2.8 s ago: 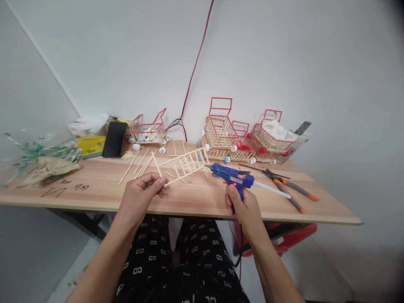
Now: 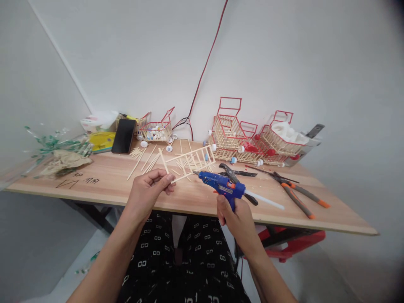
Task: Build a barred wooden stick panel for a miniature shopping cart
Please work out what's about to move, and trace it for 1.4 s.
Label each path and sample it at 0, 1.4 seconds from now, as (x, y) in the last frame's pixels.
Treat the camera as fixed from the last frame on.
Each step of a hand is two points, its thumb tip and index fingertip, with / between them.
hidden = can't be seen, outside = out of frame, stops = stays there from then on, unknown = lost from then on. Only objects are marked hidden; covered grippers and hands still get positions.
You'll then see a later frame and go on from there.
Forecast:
barred wooden stick panel: (191, 162) (197, 146)
blue hot glue gun: (224, 186) (261, 164)
left hand: (174, 176)/(172, 181) (182, 147)/(179, 151)
right hand: (218, 195)/(222, 221) (258, 165)/(244, 171)

